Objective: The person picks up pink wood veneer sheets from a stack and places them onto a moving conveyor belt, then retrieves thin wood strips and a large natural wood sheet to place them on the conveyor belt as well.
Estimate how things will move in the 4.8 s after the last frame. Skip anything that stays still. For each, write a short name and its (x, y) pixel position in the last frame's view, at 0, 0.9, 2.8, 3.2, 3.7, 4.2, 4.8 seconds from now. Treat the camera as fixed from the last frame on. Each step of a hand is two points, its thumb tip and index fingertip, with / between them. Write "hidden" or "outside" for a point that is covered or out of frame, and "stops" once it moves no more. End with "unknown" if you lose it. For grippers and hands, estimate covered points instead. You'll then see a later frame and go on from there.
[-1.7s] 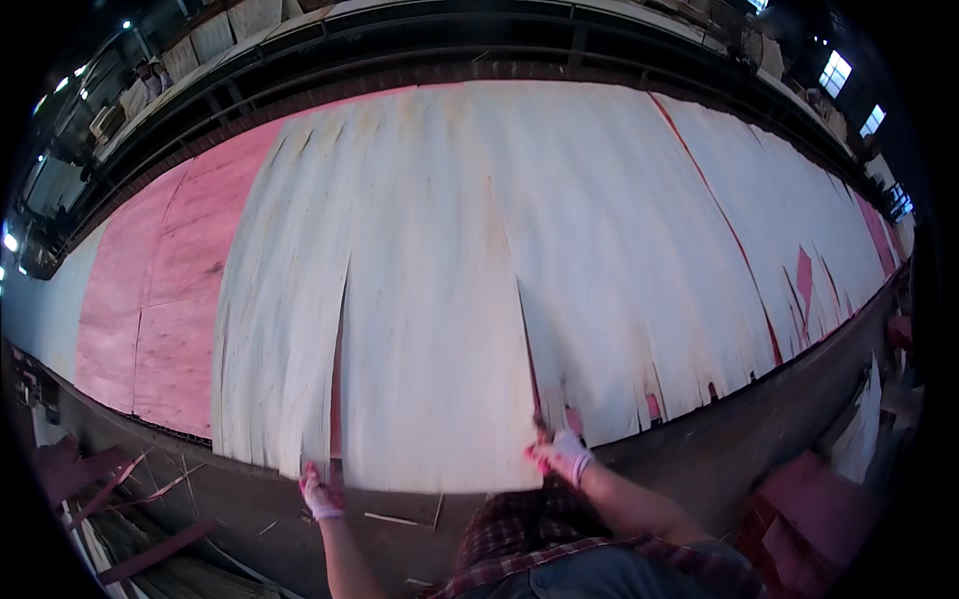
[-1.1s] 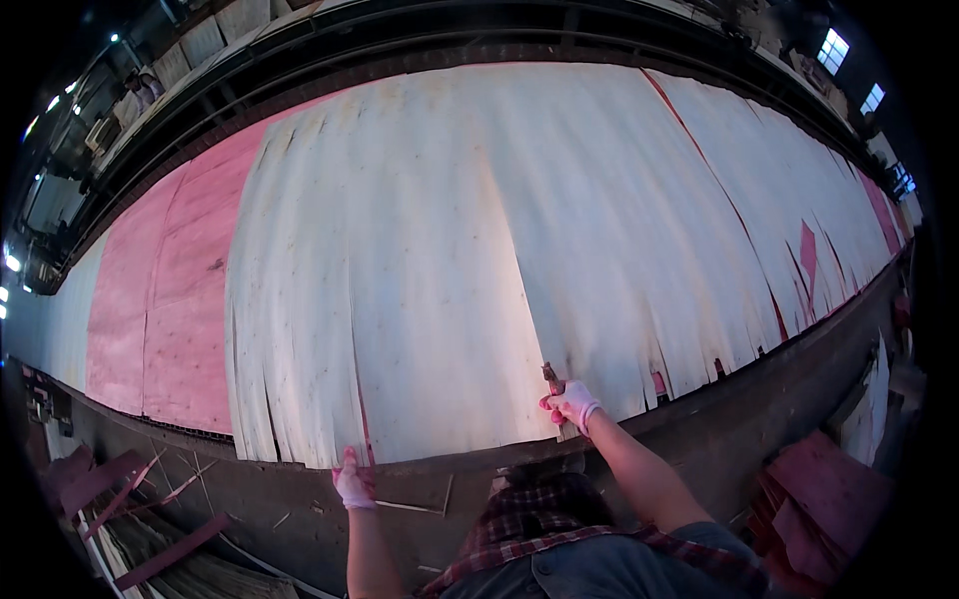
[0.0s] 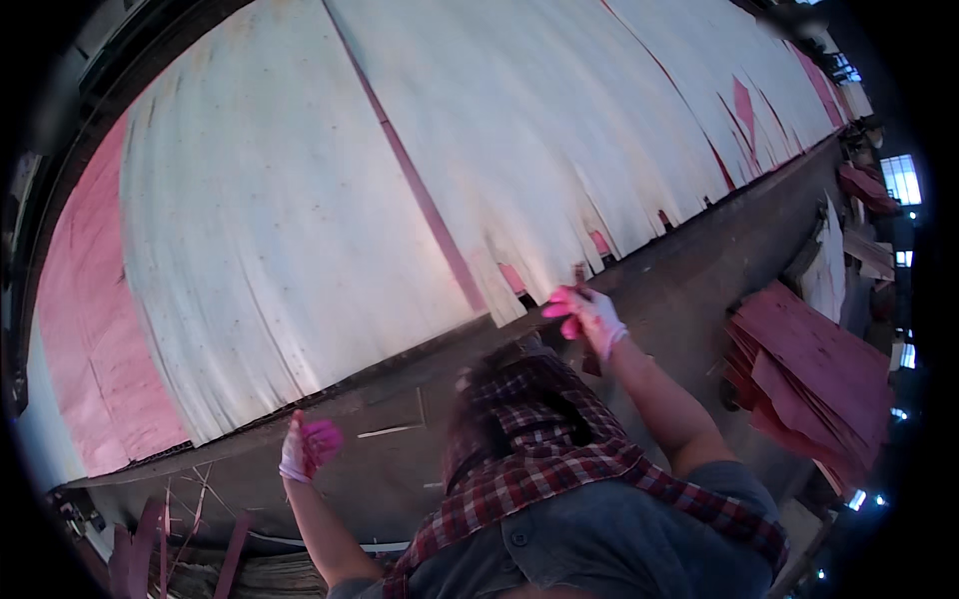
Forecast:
dark-handled knife: (584, 307) (697, 236) (682, 232) (680, 236) (687, 233) (678, 236) (682, 293)
large pale veneer sheet with notched edge: (532, 112) (574, 74) (567, 87) (568, 89) (566, 82) (526, 89) (534, 111)
left hand: (297, 413)/(332, 422) (485, 307)/(482, 304) (490, 273)/(473, 273) (490, 278)/(468, 272) (495, 290)/(468, 294) (501, 318)/(508, 319) (471, 293)/(445, 271)
right hand: (564, 291)/(555, 295) (689, 213)/(686, 212) (675, 216)/(674, 215) (672, 220)/(671, 218) (680, 214)/(679, 212) (679, 216)/(672, 211) (682, 261)/(672, 263)

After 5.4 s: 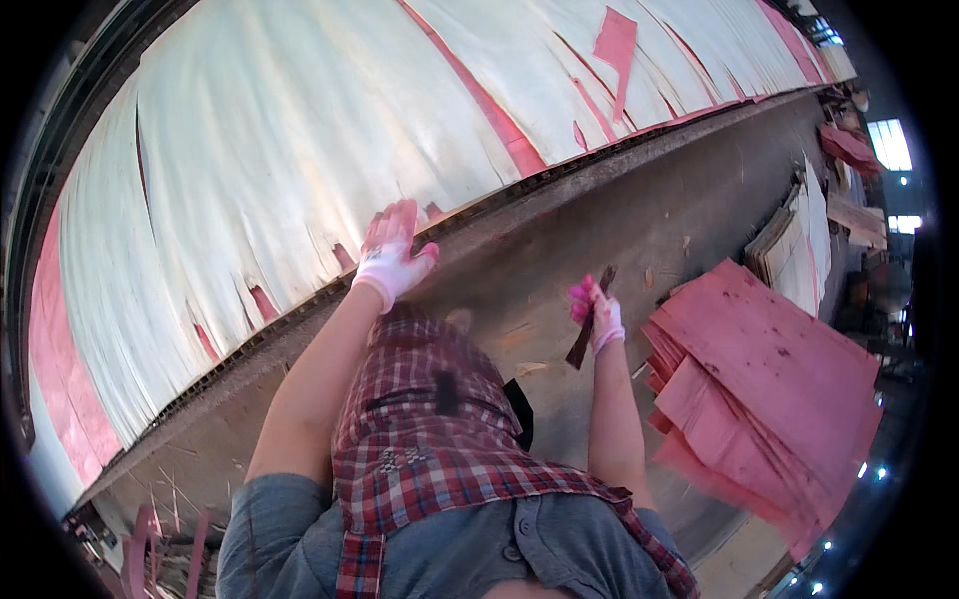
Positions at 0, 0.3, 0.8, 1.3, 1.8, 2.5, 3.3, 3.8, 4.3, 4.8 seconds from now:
dark-handled knife: (592, 316) (643, 188) (641, 103) (608, 144) (565, 93) (518, 141) (543, 112) (511, 137) (551, 154) (568, 232)
large pale veneer sheet with notched edge: (285, 127) (311, 89) stops
wide pink veneer piece: (616, 42) (616, 42) (616, 34) (432, 80) (431, 112) (443, 120) (392, 199) (351, 154) (355, 138) (347, 113)
long tapered pink veneer strip: hidden hidden hidden hidden hidden hidden (507, 92) (466, 98) (486, 118) (457, 152)
left hand: (425, 250)/(404, 206) (444, 250)/(426, 214) (402, 166)/(386, 166) (441, 81)/(468, 74) (490, 137)/(480, 130) (510, 160)/(503, 160) (456, 170)/(439, 169) (382, 133)/(384, 119) (382, 117)/(391, 107) (382, 103)/(385, 99)
right hand: (593, 281)/(588, 278) (629, 153)/(632, 161) (618, 92)/(617, 95) (610, 160)/(597, 155) (550, 96)/(535, 97) (527, 146)/(521, 141) (534, 84)/(524, 86) (499, 116)/(494, 109) (545, 156)/(530, 156) (555, 231)/(551, 224)

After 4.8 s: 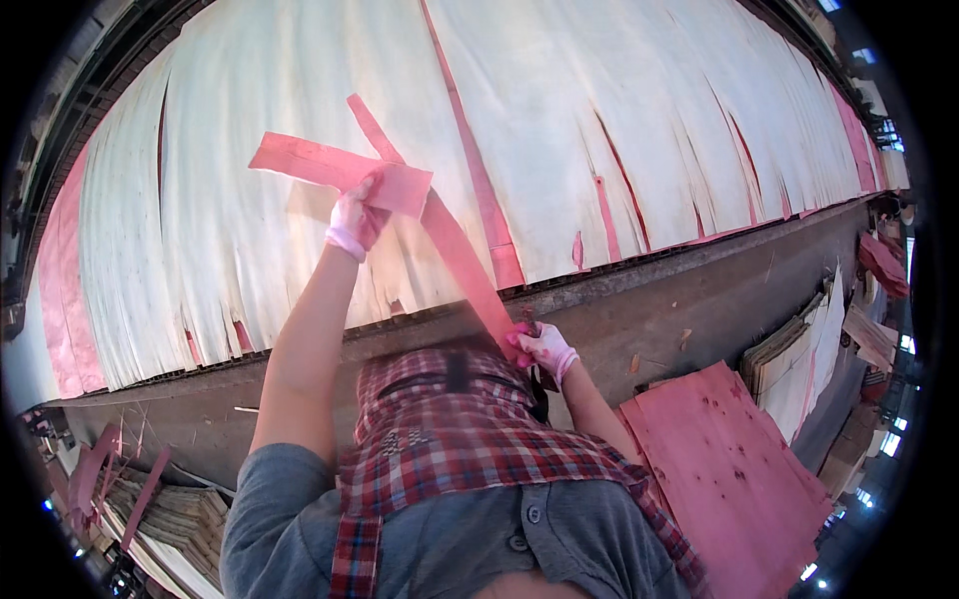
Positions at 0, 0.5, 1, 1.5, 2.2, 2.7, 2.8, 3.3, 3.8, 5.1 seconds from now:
dark-handled knife: (535, 341) (566, 403) (535, 314) (538, 337) (530, 336) (534, 321) (531, 306) (534, 297) (483, 282) (338, 321)
wide pink veneer piece: (342, 171) (362, 147) (441, 124) (506, 143) (463, 174) (471, 173) (476, 168) (551, 211) (357, 217) (109, 317)
long tapered pink veneer strip: (447, 232) (502, 278) (493, 226) (499, 235) (490, 237) (488, 223) (489, 220) (495, 242) (492, 223) (492, 223)
left hand: (369, 179)/(376, 172) (412, 188)/(405, 189) (450, 187)/(444, 171) (480, 200)/(483, 179) (460, 231)/(460, 214) (463, 232)/(460, 219) (464, 226)/(462, 211) (504, 218)/(510, 210) (363, 237)/(387, 222) (129, 321)/(141, 337)
right hand: (520, 339)/(523, 326) (555, 398)/(549, 399) (520, 312)/(522, 314) (530, 318)/(527, 316) (518, 319)/(516, 314) (521, 306)/(519, 302) (516, 294)/(516, 292) (527, 285)/(520, 282) (463, 270)/(455, 268) (331, 337)/(338, 339)

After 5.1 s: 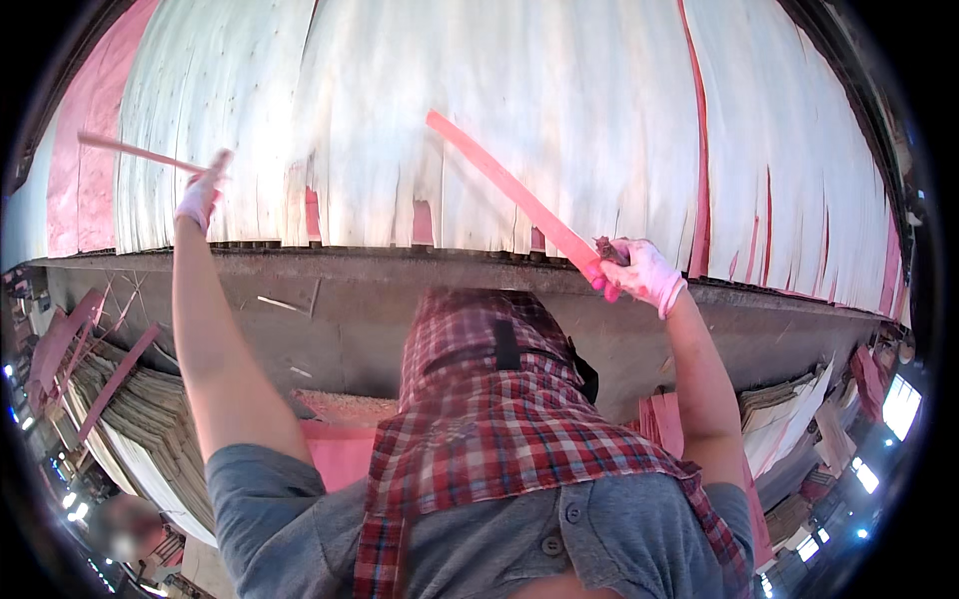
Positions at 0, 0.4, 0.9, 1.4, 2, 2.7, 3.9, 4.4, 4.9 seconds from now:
dark-handled knife: (613, 253) (610, 268) (451, 219) (329, 210) (374, 255) (343, 310) (480, 314) (508, 279) (451, 256)
wide pink veneer piece: (153, 156) (200, 108) (212, 119) stops
narrow pink veneer strip: (517, 195) (508, 210) (419, 274) (193, 279) (238, 224) (275, 254) (407, 306) (407, 326) (468, 301)
short pink veneer strip: hidden hidden hidden (265, 193) (331, 228) (314, 211) stops
left hand: (213, 156)/(220, 185) (268, 138)/(279, 144) (426, 323)/(434, 323) (209, 217)/(233, 221) (283, 200)/(299, 176) (260, 170)/(299, 171) (374, 332)/(364, 272) (392, 325)/(422, 330) (423, 336)/(431, 343)
right hand: (601, 266)/(597, 269) (602, 284)/(599, 283) (438, 239)/(441, 234) (305, 195)/(308, 194) (361, 260)/(369, 260) (325, 271)/(348, 271) (472, 320)/(469, 314) (480, 261)/(475, 263) (457, 279)/(446, 266)

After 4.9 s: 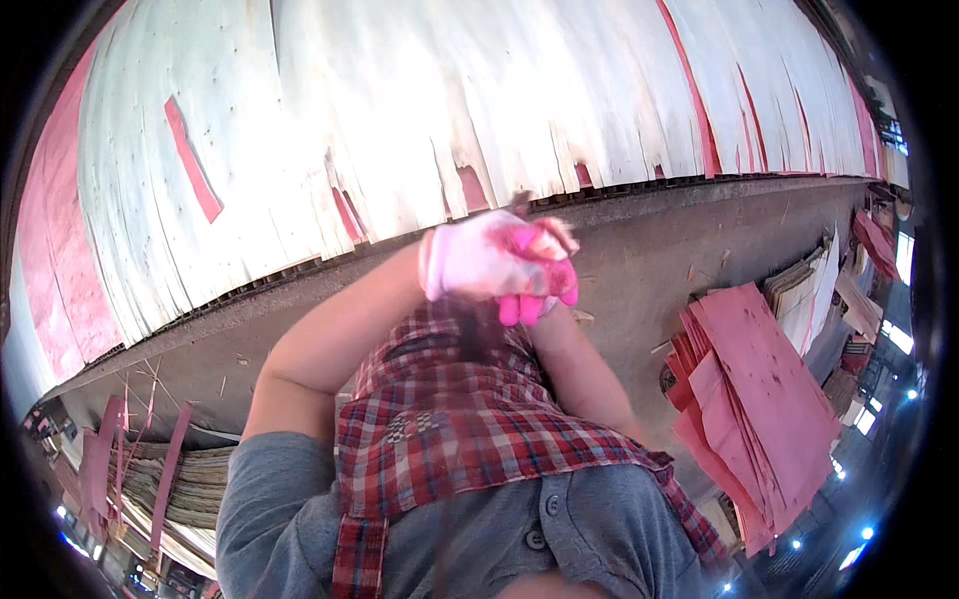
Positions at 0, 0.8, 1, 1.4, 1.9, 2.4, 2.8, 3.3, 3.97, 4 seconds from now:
dark-handled knife: (517, 210) (506, 239) (484, 245) (560, 272) (602, 264) (626, 239) (604, 266) (621, 256) (311, 254) (314, 253)
large pale veneer sheet with small knots: (180, 142) (180, 142) (180, 142) (180, 142) (180, 142) (180, 142) (180, 142) (180, 142) (178, 166) (180, 170)
narrow pink veneer strip: (551, 247) (477, 210) (471, 199) (504, 186) (553, 183) (602, 194) (572, 223) (566, 170) (468, 192) (468, 192)
left hand: (550, 285)/(552, 292) (448, 165)/(450, 140) (450, 181)/(456, 154) (512, 120)/(531, 122) (579, 137)/(577, 136) (617, 174)/(616, 169) (569, 145)/(568, 120) (570, 174)/(564, 154) (209, 282)/(231, 276) (206, 282)/(228, 273)
right hand: (531, 231)/(515, 222) (494, 226)/(486, 228) (487, 211)/(476, 207) (562, 242)/(545, 228) (609, 258)/(590, 237) (630, 227)/(609, 211) (599, 242)/(590, 241) (621, 229)/(602, 225) (295, 263)/(309, 273) (294, 257)/(307, 268)

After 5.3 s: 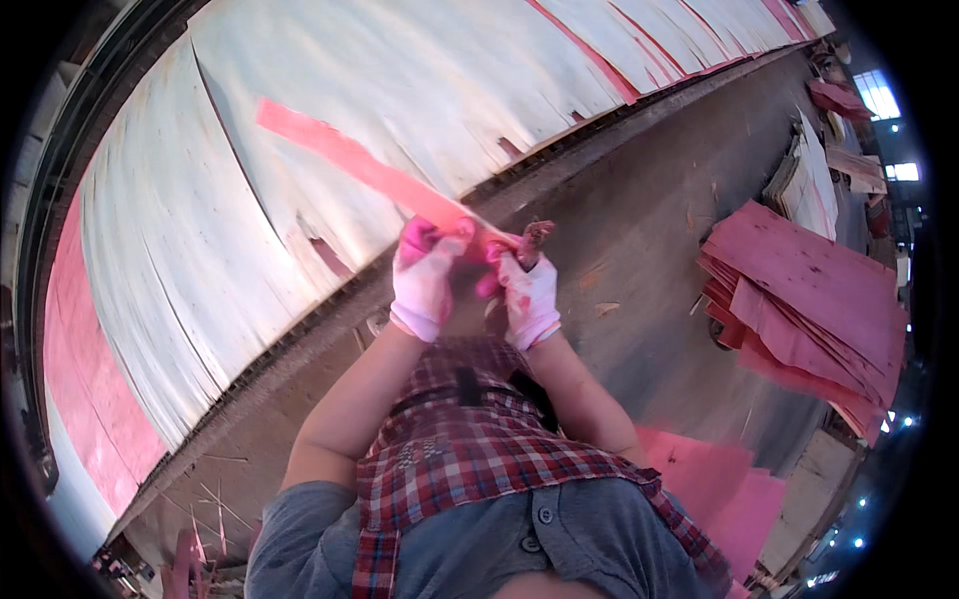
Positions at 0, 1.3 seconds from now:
dark-handled knife: (521, 258) (606, 118)
wide pink veneer piece: (382, 175) (455, 224)
left hand: (454, 243)/(443, 216) (519, 141)/(523, 147)
right hand: (497, 251)/(498, 241) (592, 122)/(588, 118)

